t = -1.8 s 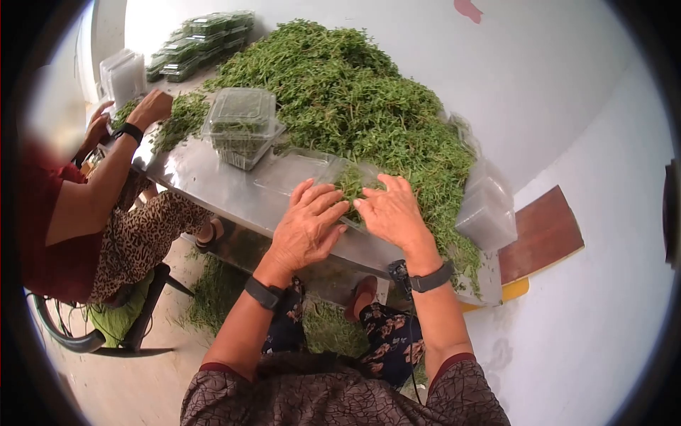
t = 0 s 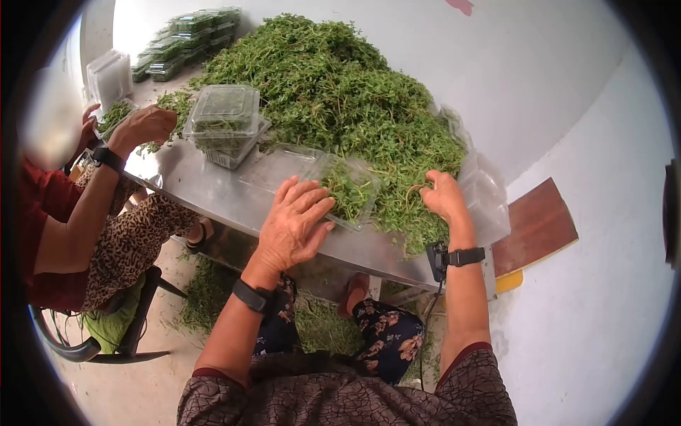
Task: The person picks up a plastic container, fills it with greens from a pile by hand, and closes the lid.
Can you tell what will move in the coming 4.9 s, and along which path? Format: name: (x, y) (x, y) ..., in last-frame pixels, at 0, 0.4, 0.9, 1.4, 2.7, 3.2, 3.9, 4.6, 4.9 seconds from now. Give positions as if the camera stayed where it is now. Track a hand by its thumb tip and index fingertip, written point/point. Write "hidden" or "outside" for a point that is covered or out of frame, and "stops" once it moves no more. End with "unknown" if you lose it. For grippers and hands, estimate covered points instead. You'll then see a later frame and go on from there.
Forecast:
small bunch of green sprigs: (419, 192) (411, 197) (418, 167) (374, 186) hidden hidden hidden hidden hidden
small bunch of green sprigs: hidden hidden hidden hidden (389, 185) (414, 177) hidden hidden hidden
small bunch of green sprigs: hidden hidden hidden hidden hidden hidden (391, 183) (403, 174) (363, 184)
right hand: (421, 186)/(426, 176) (410, 195)/(418, 190) (429, 163)/(430, 170) (396, 174)/(395, 169) (393, 196)/(396, 185) (429, 165)/(425, 169) (393, 187)/(401, 168) (418, 162)/(414, 158) (378, 182)/(379, 172)

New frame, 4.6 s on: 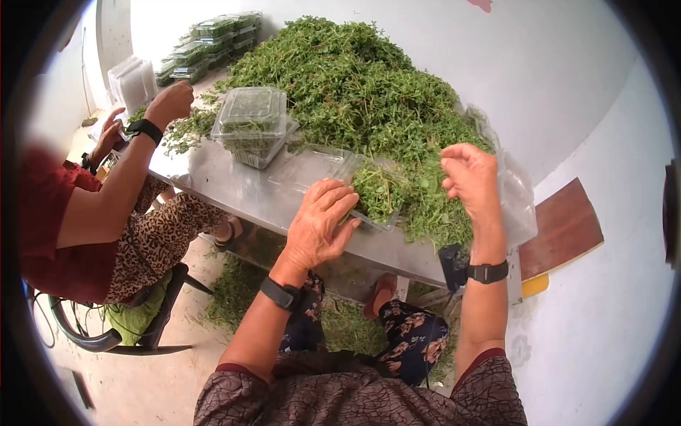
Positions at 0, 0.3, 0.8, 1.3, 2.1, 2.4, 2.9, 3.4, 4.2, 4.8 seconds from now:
open clear plastic clamshell container: (343, 184) (343, 183) (349, 183) (354, 184) (359, 186) (364, 186) (359, 187) (363, 184) (358, 185) (358, 182)
small bunch of green sprigs: (430, 174) (391, 183) hidden hidden hidden hidden hidden hidden hidden hidden
left hand: (351, 224)/(356, 196) (350, 222)/(355, 191) (346, 213)/(347, 189) (357, 214)/(363, 205) (365, 214)/(363, 207) (368, 203)/(380, 192) (383, 199)/(371, 192) (413, 196)/(403, 182) (393, 193)/(385, 183) (408, 192)/(400, 174)
right hand: (445, 162)/(440, 157) (405, 182)/(406, 171) (382, 225)/(387, 207) (381, 232)/(385, 213) (374, 243)/(377, 212) (368, 245)/(373, 217) (366, 245)/(372, 217) (370, 242)/(372, 218) (374, 239)/(371, 217) (378, 239)/(372, 218)

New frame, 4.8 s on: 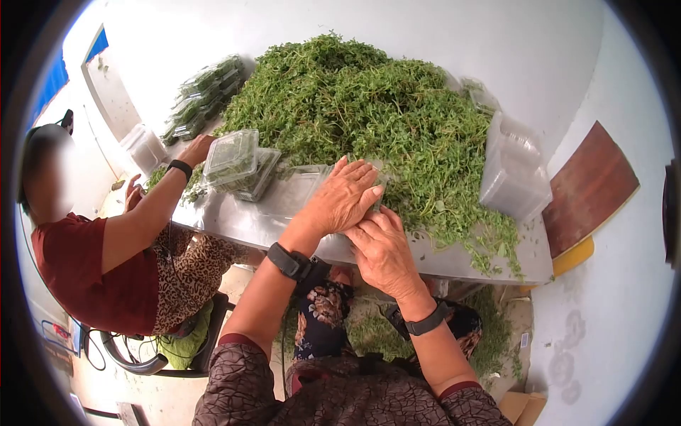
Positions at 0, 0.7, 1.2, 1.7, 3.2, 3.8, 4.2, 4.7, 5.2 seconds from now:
left hand: (380, 191)/(376, 174) (368, 192)/(354, 193) (344, 184)/(352, 174) (367, 210)/(364, 201) (362, 195)/(358, 177) (358, 207)/(356, 187) (360, 211)/(355, 185) (359, 210)/(357, 187) (321, 202)/(328, 180)
right hand: (360, 244)/(346, 225) (361, 243)/(346, 226) (360, 243)/(344, 226) (361, 245)/(349, 226) (360, 244)/(344, 225) (365, 245)/(348, 226) (368, 217)/(368, 203) (362, 211)/(370, 214) (377, 212)/(375, 203)

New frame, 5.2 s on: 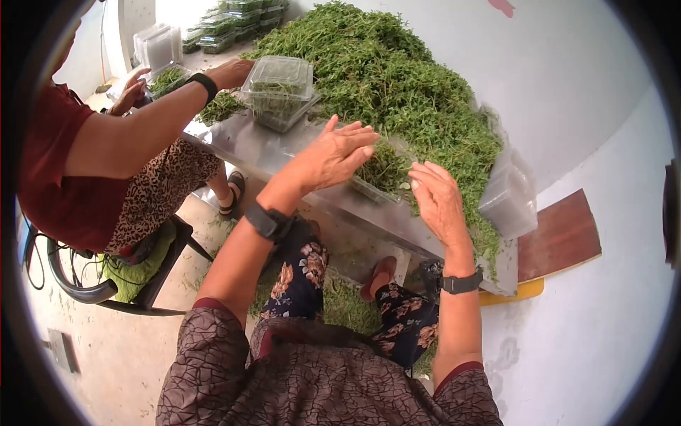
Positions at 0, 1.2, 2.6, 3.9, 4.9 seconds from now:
small bunch of green sprigs: hidden hidden hidden (437, 187) (407, 155)
left hand: (371, 155)/(376, 139) (338, 264)/(334, 259) (342, 264)/(338, 262) (336, 257)/(332, 254) (335, 256)/(330, 253)
right hand: (414, 183)/(412, 175) (439, 169)/(444, 156) (427, 202)/(428, 180) (449, 195)/(446, 174) (427, 145)/(425, 140)

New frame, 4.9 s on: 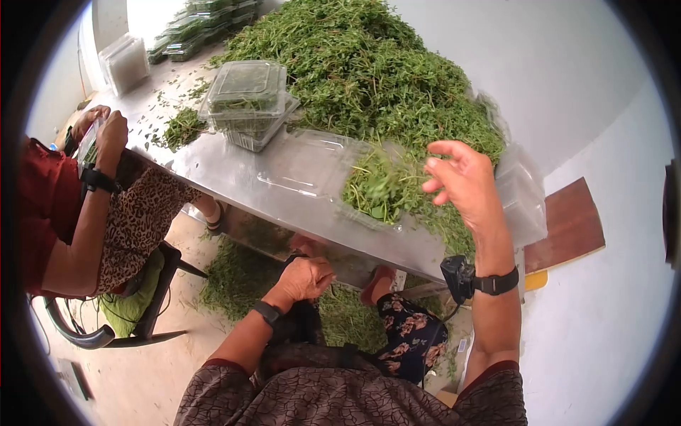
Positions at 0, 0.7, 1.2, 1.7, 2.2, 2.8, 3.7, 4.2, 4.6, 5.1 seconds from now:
small bunch of green sprigs: hidden (437, 191) (409, 184) hidden hidden hidden hidden hidden hidden hidden
small bunch of green sprigs: hidden hidden hidden hidden hidden hidden (413, 210) (444, 201) (410, 183) hidden
right hand: (431, 162)/(428, 154) (450, 183)/(448, 174) (428, 194)/(433, 173) (389, 202)/(394, 184) (422, 193)/(426, 179) (409, 195)/(405, 188) (418, 219)/(413, 197) (451, 196)/(446, 186) (428, 194)/(427, 177) (406, 234)/(416, 214)

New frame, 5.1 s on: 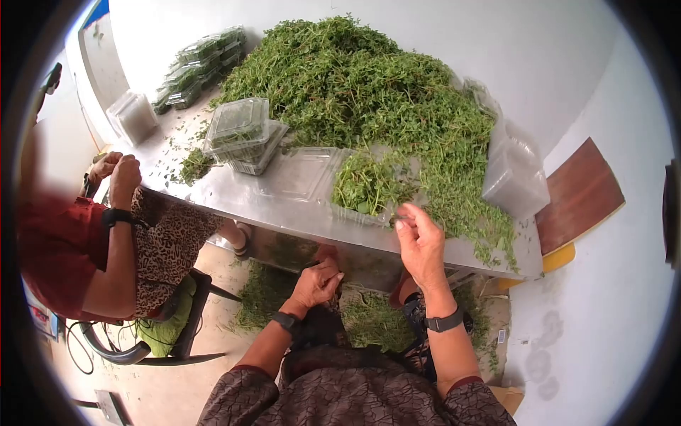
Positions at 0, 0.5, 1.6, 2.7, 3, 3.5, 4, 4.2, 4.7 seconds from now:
open clear plastic clamshell container: (332, 181) (332, 181) (336, 178) (344, 177) (345, 174) (333, 180) stops
small bunch of green sprigs: hidden hidden hidden hidden hidden hidden (402, 135) (407, 136) (407, 120)
left hand: (341, 277)/(337, 277) (362, 205)/(361, 174) (377, 202)/(376, 194) (359, 198)/(360, 178) (364, 199)/(359, 181) (342, 298)/(339, 287) (348, 285)/(338, 287) stops
right hand: (398, 223)/(404, 203) (401, 228)/(401, 218) (406, 179)/(402, 166) (370, 205)/(372, 191) (371, 205)/(371, 195) (416, 153)/(415, 134) (406, 141)/(402, 126) (412, 138)/(411, 134) (413, 109)/(409, 110)

